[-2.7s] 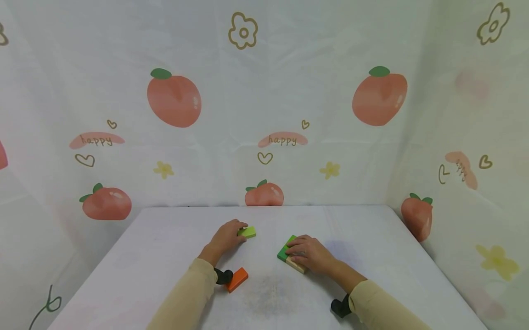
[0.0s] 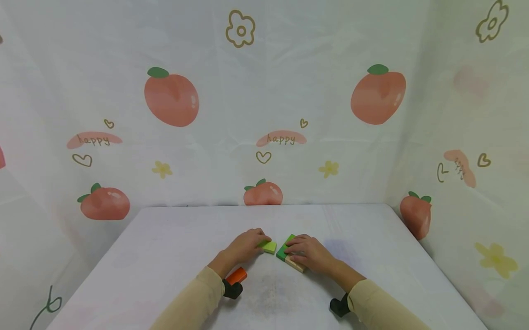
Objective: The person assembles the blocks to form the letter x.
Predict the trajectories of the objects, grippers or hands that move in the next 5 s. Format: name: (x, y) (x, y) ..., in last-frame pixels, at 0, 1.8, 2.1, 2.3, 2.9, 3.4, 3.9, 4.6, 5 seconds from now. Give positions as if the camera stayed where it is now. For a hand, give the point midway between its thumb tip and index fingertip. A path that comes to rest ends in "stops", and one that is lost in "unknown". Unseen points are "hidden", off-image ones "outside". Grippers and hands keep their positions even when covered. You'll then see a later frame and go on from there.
left hand: (265, 249) (270, 248) (270, 248) (270, 248) (267, 249) (268, 250) (268, 251) (264, 254) (259, 259)

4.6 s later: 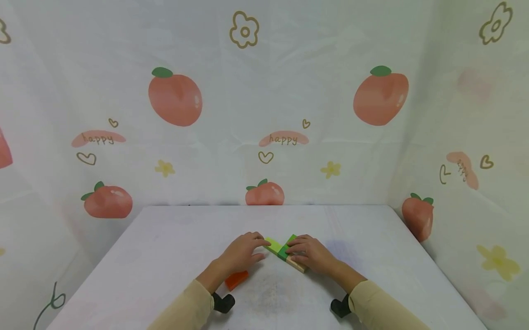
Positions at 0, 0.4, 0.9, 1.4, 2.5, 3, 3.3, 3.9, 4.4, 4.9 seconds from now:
orange rectangular block: (236, 280) (236, 280) (236, 280) (236, 280) (239, 272) (243, 268) (246, 264) (252, 257) (258, 254) (264, 255)
left hand: (266, 253) (261, 259) (251, 266) (246, 275) (246, 276) (249, 271) (251, 267) (256, 258) (261, 257) (267, 259)

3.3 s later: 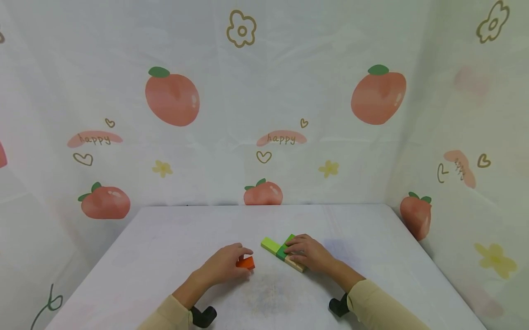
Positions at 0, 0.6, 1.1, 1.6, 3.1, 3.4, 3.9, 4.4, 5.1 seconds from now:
orange rectangular block: (245, 264) (250, 257) (257, 254) (262, 255) (270, 264) (271, 263) stops
left hand: (249, 267) (254, 258) (259, 257) (265, 259) (271, 268) (273, 268) (275, 267) (276, 267) (271, 253)

